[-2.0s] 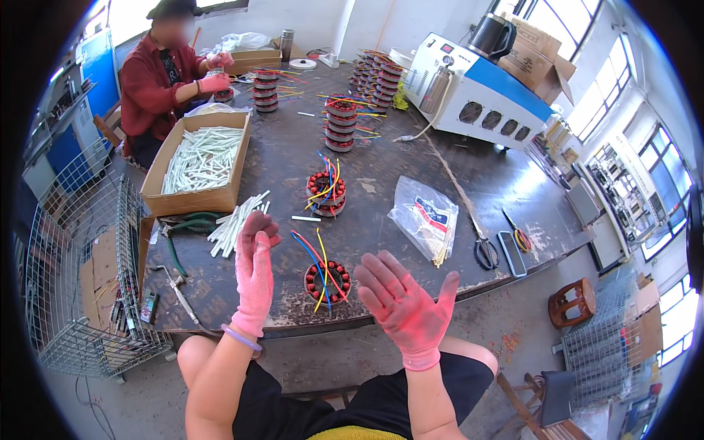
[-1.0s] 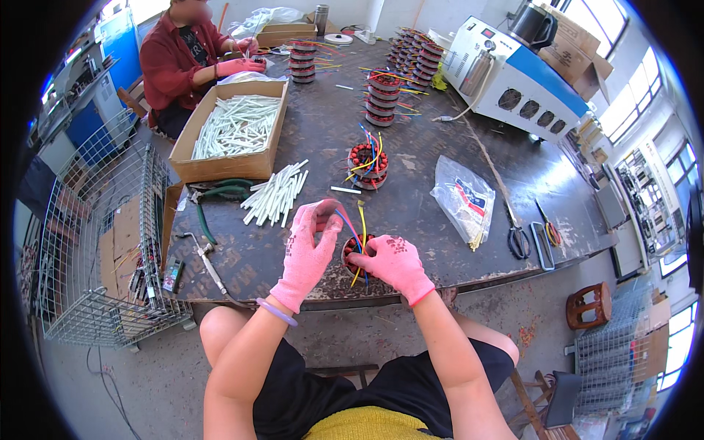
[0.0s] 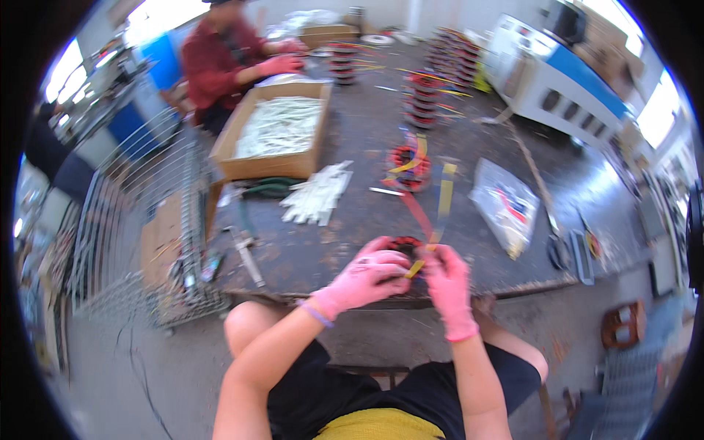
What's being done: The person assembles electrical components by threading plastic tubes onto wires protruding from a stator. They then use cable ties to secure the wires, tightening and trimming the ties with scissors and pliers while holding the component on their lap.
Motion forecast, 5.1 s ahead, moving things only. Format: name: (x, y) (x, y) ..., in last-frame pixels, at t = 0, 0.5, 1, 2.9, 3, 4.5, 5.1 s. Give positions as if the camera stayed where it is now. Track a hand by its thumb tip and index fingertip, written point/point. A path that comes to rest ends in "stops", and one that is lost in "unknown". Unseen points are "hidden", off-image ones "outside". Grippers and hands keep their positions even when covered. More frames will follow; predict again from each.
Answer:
red-coil stator with three wires: (405, 255) (413, 256) (413, 256) (418, 269) (419, 267) (394, 252) (403, 268)
left hand: (406, 289)/(408, 275) (419, 284)/(415, 271) (424, 284)/(420, 271) (429, 273)/(436, 262) (428, 272)/(435, 262) (414, 280)/(420, 268) (415, 267)/(425, 257)
right hand: (425, 253)/(422, 251) (445, 254)/(442, 254) (436, 268)/(434, 264) (394, 207)/(396, 201) (388, 206)/(391, 200) (296, 110)/(300, 114) (345, 98)/(346, 102)

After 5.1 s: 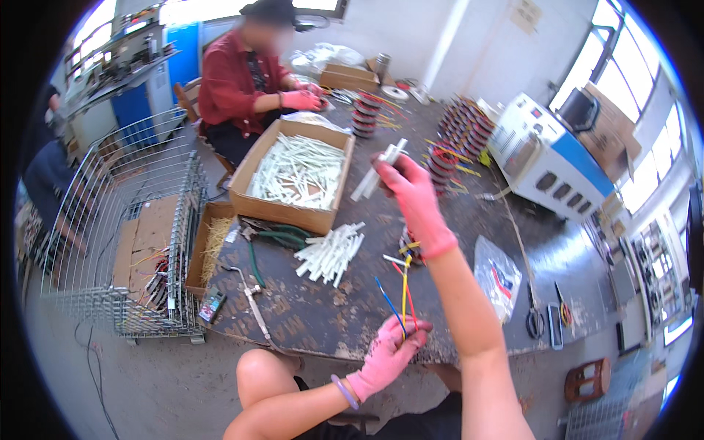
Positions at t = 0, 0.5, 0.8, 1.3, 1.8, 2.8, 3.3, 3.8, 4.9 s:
red-coil stator with three wires: (411, 339) (418, 344) (422, 344) (422, 347) (418, 345) (420, 347) (428, 346) (434, 344) (425, 344)
white sleeve tube: (376, 168) (453, 311) (458, 311) (508, 255) (497, 263) (437, 326) (432, 323) hidden hidden
white sleeve tube: hidden hidden hidden (511, 265) (501, 272) hidden hidden hidden (471, 309)
white sleeve tube: hidden hidden hidden (522, 259) (513, 264) hidden hidden hidden (488, 318)
left hand: (418, 337)/(427, 328) (432, 329)/(441, 319) (433, 329)/(441, 322) (432, 332)/(440, 332) (430, 331)/(438, 332) (437, 320)/(441, 305) (445, 315)/(457, 308) (455, 314)/(459, 317) (435, 331)/(441, 312)
right hand: (381, 169)/(378, 171) (445, 315)/(449, 312) (458, 307)/(454, 303) (509, 249)/(502, 253) (496, 258)/(491, 266) (426, 334)/(430, 325) (421, 331)/(427, 321) (411, 339)/(417, 333) (457, 321)/(456, 312)

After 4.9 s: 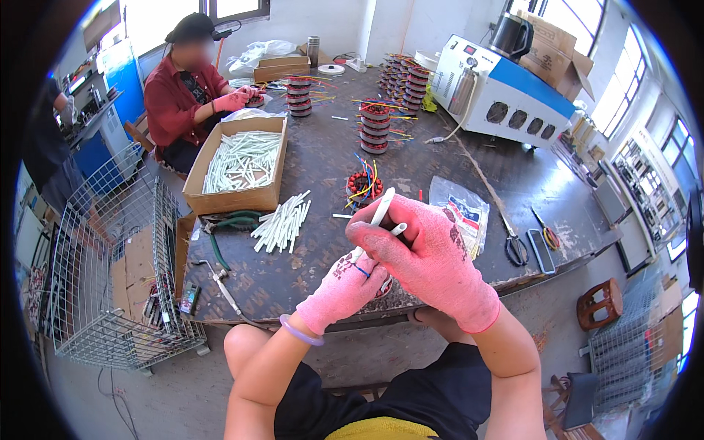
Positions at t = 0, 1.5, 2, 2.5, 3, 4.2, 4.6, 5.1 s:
red-coil stator with three wires: (381, 286) (392, 285) (390, 283) (387, 280) (390, 281) (385, 276) (385, 276) (381, 271)
white sleeve tube: (397, 230) hidden hidden hidden (437, 215) (391, 250) (411, 243) (409, 245)
left hand: (386, 270)/(389, 252) (400, 265)/(415, 261) (399, 251)/(409, 251) (393, 253)/(396, 233) (393, 268)/(388, 266) (392, 267)/(389, 218) (393, 268)/(396, 245) (386, 281)/(391, 266)
right hand: (358, 236)/(363, 231) (384, 289)/(391, 282) (379, 287)/(384, 279) (407, 289)/(406, 279) (440, 199)/(423, 203) (381, 265)/(395, 262) (400, 249)/(409, 247) (401, 252)/(410, 250)

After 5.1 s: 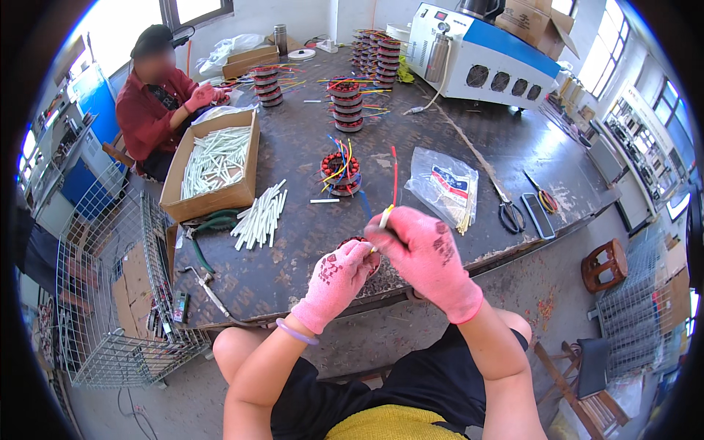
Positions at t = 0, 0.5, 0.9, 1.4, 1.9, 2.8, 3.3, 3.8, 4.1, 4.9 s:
red-coil stator with three wires: (361, 255) (361, 268) (360, 258) (349, 259) (349, 261) (361, 263) (359, 270) (368, 272) (361, 263) (362, 262)
white sleeve tube: hidden hidden hidden (353, 258) (355, 258) (372, 252) (377, 250) (383, 248) (386, 247) (378, 261)
white sleeve tube: hidden hidden hidden (339, 267) (345, 269) (366, 262) hidden hidden hidden (378, 265)
white sleeve tube: (382, 225) (369, 260) (361, 278) (332, 246) (345, 251) (351, 254) (358, 258) (364, 263) stops
short white sleeve tube: (324, 201) (324, 201) (324, 201) (324, 201) (324, 201) (324, 201) (324, 201) (324, 201) (324, 201) (352, 306)
left hand: (369, 265)/(373, 248) (360, 249)/(375, 239) (347, 274)/(330, 240) (335, 270)/(340, 263) (342, 270)/(347, 256) (356, 268)/(354, 254) (351, 247)/(367, 243) (369, 247)/(378, 243) (342, 234)/(352, 221) (338, 317)/(326, 304)
right hand: (373, 234)/(384, 231) (356, 278)/(368, 274) (374, 288)/(382, 258) (354, 288)/(358, 255) (357, 287)/(361, 257) (379, 279)/(377, 253) (362, 269)/(369, 261) (365, 278)/(374, 272) (373, 286)/(376, 272) (355, 325)/(346, 316)

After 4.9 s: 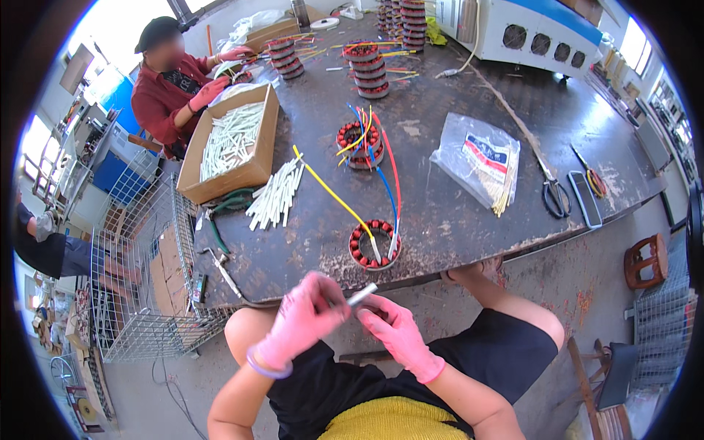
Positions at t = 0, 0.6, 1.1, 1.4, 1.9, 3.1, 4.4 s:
red-coil stator with three wires: (375, 245) (376, 245) (379, 244) (379, 245) (379, 243) (384, 244) (326, 237)
white sleeve tube: (394, 244) (395, 231) (400, 226) (401, 224) (401, 217) (403, 216) (310, 206)
white sleeve tube: (393, 249) (393, 245) (399, 241) (401, 239) (401, 232) (408, 228) (315, 212)
white sleeve tube: (376, 251) (377, 249) (382, 247) (383, 247) (384, 241) (393, 242) (316, 238)
short white sleeve tube: (361, 295) (372, 310) (380, 309) (380, 310) (390, 306) (419, 286) (397, 295)
left hand: (345, 306)/(334, 291) (365, 273)/(373, 253) (376, 275)/(377, 254) (376, 275)/(376, 255) (377, 271)/(379, 251) (389, 275)/(387, 256) (358, 268)/(336, 243)
right hand: (363, 316)/(356, 304) (369, 317)/(364, 319) (377, 318)/(369, 320) (379, 317)/(369, 319) (388, 312)/(379, 308) (400, 282)/(390, 291) (376, 277)/(365, 266)

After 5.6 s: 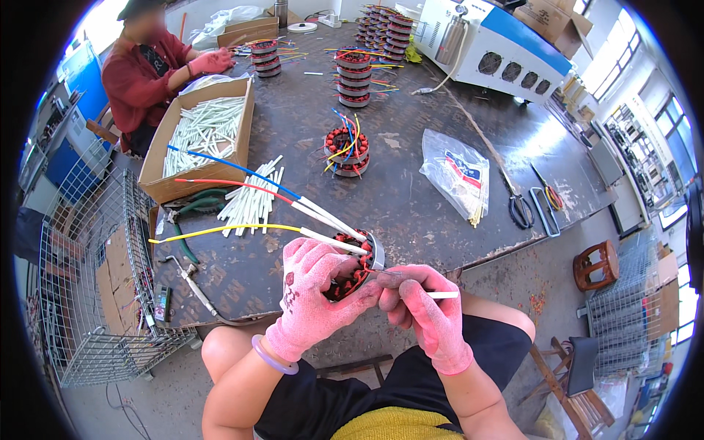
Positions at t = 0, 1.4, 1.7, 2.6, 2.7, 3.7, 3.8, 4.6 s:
red-coil stator with three wires: (350, 266) (325, 262) (334, 258) (338, 262) stops
white sleeve tube: (319, 217) hidden hidden (344, 231) stops
white sleeve tube: (332, 219) hidden hidden (354, 232) stops
white sleeve tube: (333, 242) (333, 252) (343, 250) (353, 250) stops
short white sleeve tube: (440, 295) (491, 187) stops
metal gas torch with hose: (196, 288) (196, 288) (196, 288) hidden hidden (348, 349) (353, 344) (374, 322)
left hand: (374, 288)/(357, 271) (325, 282)/(323, 267) (334, 285)/(331, 265) (204, 295)/(197, 271) (197, 295)/(188, 274) (383, 359)/(376, 335) (389, 354)/(383, 329) (376, 329)/(370, 314)
right hand: (407, 287)/(385, 274) (551, 218)/(550, 219) (528, 222)/(524, 219) (444, 303)/(434, 297) (430, 314)/(420, 306) (385, 358)/(372, 351) (386, 356)/(372, 350) (389, 342)/(384, 327)

